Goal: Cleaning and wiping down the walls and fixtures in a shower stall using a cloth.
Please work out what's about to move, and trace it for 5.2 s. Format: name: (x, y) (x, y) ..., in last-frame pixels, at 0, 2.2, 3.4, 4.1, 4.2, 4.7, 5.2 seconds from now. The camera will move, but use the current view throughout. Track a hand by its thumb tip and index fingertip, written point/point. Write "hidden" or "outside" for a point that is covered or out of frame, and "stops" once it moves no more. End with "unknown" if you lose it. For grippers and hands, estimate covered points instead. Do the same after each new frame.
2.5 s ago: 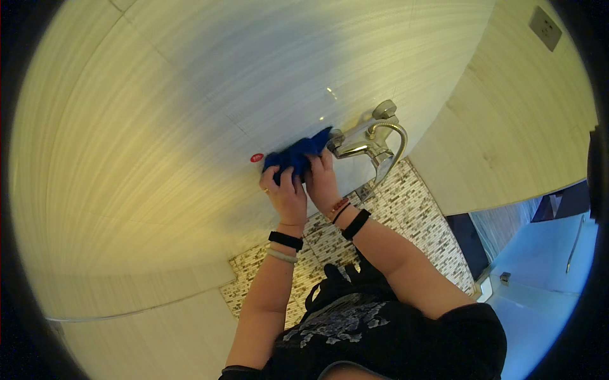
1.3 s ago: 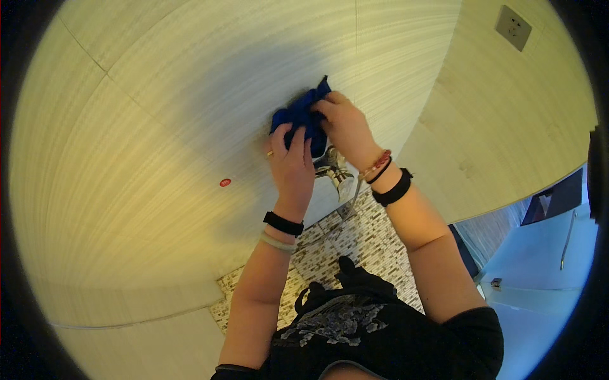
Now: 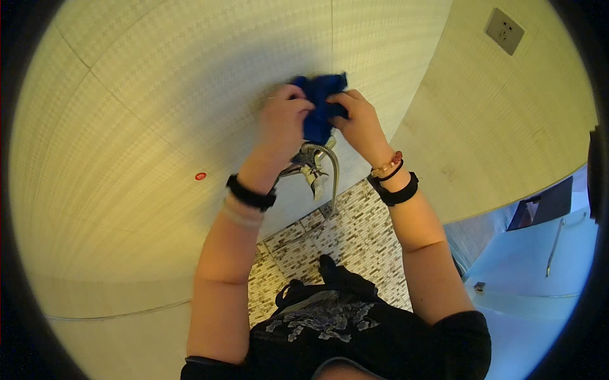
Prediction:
blue cleaning cloth: (319, 103) (320, 197) (257, 184) (200, 167) (210, 172) (228, 197) (245, 206)
left hand: (303, 110)/(308, 105) (314, 215)/(305, 204) (255, 207)/(256, 189) (207, 191)/(197, 177) (215, 194)/(206, 183) (233, 202)/(222, 201) (254, 213)/(241, 213)
right hand: (333, 118)/(330, 102) (327, 209)/(331, 193) (269, 189)/(266, 179) (219, 181)/(203, 174) (227, 185)/(214, 179) (237, 205)/(227, 202) (253, 214)/(247, 211)

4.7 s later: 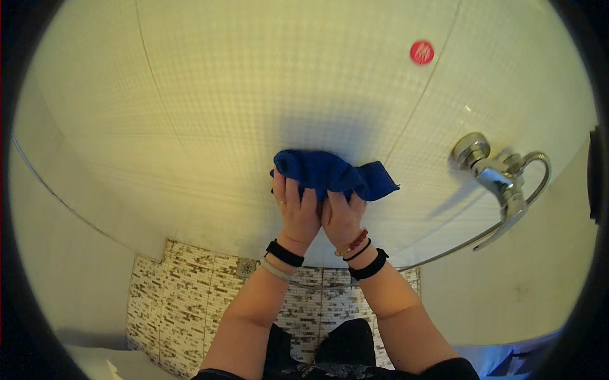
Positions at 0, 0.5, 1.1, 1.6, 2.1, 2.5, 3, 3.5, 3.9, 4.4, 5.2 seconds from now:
blue cleaning cloth: (325, 173) (309, 209) (291, 31) (276, 125) (270, 194) (237, 92) (239, 151) (244, 183) (207, 108) (234, 195) (349, 126)
left hand: (322, 187)/(312, 170) (307, 226)/(295, 214) (289, 64)/(300, 21) (276, 147)/(263, 119) (264, 211)/(262, 195) (221, 117)/(222, 81) (236, 167)/(222, 147) (237, 200)/(233, 181) (197, 134)/(192, 104) (231, 210)/(223, 196) (320, 148)/(341, 122)
right hand: (325, 195)/(321, 177) (311, 226)/(308, 217) (318, 70)/(309, 25) (283, 157)/(274, 131) (285, 215)/(264, 207) (266, 118)/(236, 90) (254, 177)/(233, 161) (262, 201)/(241, 190) (227, 134)/(197, 115) (248, 216)/(229, 207) (357, 152)/(352, 132)

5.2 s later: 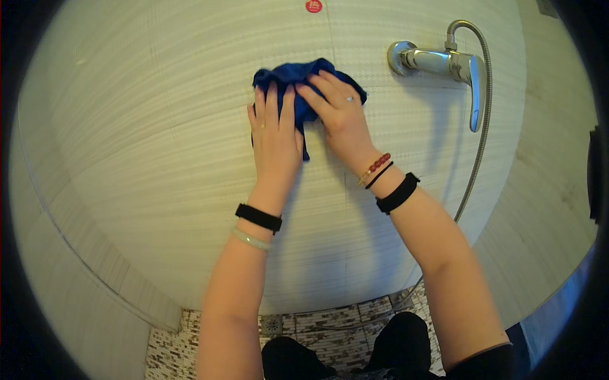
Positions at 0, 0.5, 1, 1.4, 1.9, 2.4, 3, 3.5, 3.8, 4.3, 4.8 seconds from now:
blue cleaning cloth: (303, 89) (331, 204) (360, 103) (372, 120) (385, 160) (456, 106) (419, 207) (435, 138) (429, 119) (387, 220) (385, 113)
left hand: (290, 125)/(294, 87) (323, 231)/(322, 207) (339, 134)/(356, 102) (356, 149)/(365, 121) (367, 185)/(377, 159) (442, 108)/(449, 88) (417, 223)/(426, 208) (422, 149)/(434, 127) (419, 135)/(428, 114) (371, 238)/(379, 221) (365, 135)/(383, 110)
right hand: (318, 109)/(304, 88) (344, 222)/(336, 209) (381, 124)/(370, 98) (384, 146)/(378, 124) (393, 179)/(389, 157) (455, 113)/(458, 98) (420, 222)/(429, 209) (434, 155)/(447, 130) (430, 137)/(434, 114) (388, 236)/(389, 221) (397, 137)/(392, 112)

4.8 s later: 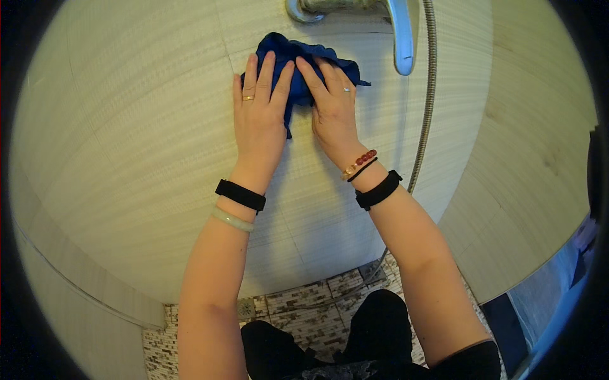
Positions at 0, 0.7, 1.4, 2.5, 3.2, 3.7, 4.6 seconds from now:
blue cleaning cloth: (298, 71) (296, 206) (239, 158) (192, 158) (219, 222) (183, 201) (211, 216)
left hand: (278, 100)/(293, 68) (282, 229)/(285, 215) (232, 185)/(231, 165) (197, 190)/(186, 164) (228, 240)/(216, 228) (191, 213)/(180, 205) (218, 233)/(204, 223)
right hand: (320, 97)/(305, 68) (306, 224)/(297, 215) (257, 178)/(239, 166) (211, 173)/(191, 161) (240, 235)/(222, 227) (202, 220)/(183, 209) (234, 229)/(216, 222)

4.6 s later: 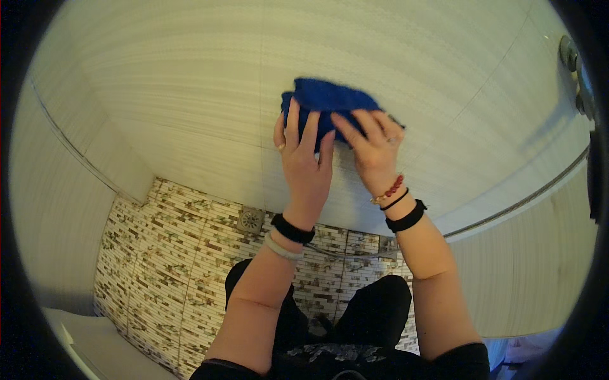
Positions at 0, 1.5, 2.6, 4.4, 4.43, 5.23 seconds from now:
blue cleaning cloth: (330, 108) (348, 182) (388, 197) (466, 188) (459, 192) (473, 189)
left hand: (324, 133)/(314, 111) (335, 190)/(335, 180) (363, 204)/(380, 196) (444, 196)/(457, 186) (438, 201)/(450, 192) (440, 205)/(453, 192)
right hand: (348, 140)/(336, 119) (354, 198)/(349, 188) (389, 208)/(393, 197) (457, 193)/(473, 184) (450, 197)/(465, 189) (465, 188)/(478, 184)

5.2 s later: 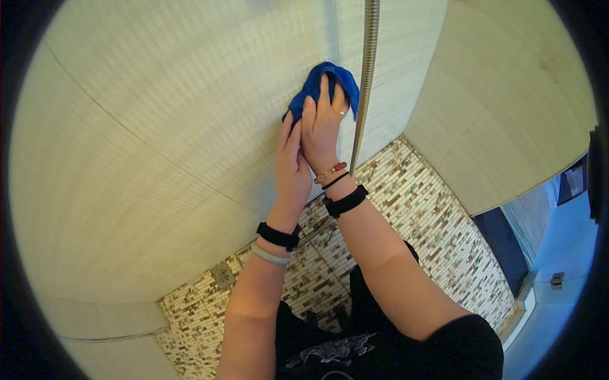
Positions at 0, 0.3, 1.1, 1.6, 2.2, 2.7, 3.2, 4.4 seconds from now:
blue cleaning cloth: (322, 89) (321, 152) (310, 146) (304, 178) (264, 163) (272, 200) (233, 206) (198, 188)
left hand: (300, 146)/(298, 119) (284, 207)/(281, 186) (264, 243)/(263, 238) (256, 248)/(257, 243) (251, 252)/(252, 246) (247, 256)/(247, 248) (243, 255)/(240, 245) (236, 250)/(235, 242)
right hand: (307, 100)/(324, 77) (330, 144)/(342, 132) (314, 132)/(329, 122) (311, 169)/(324, 163) (259, 162)/(276, 147) (269, 200)/(279, 193) (247, 188)/(261, 182) (210, 205)/(193, 207)

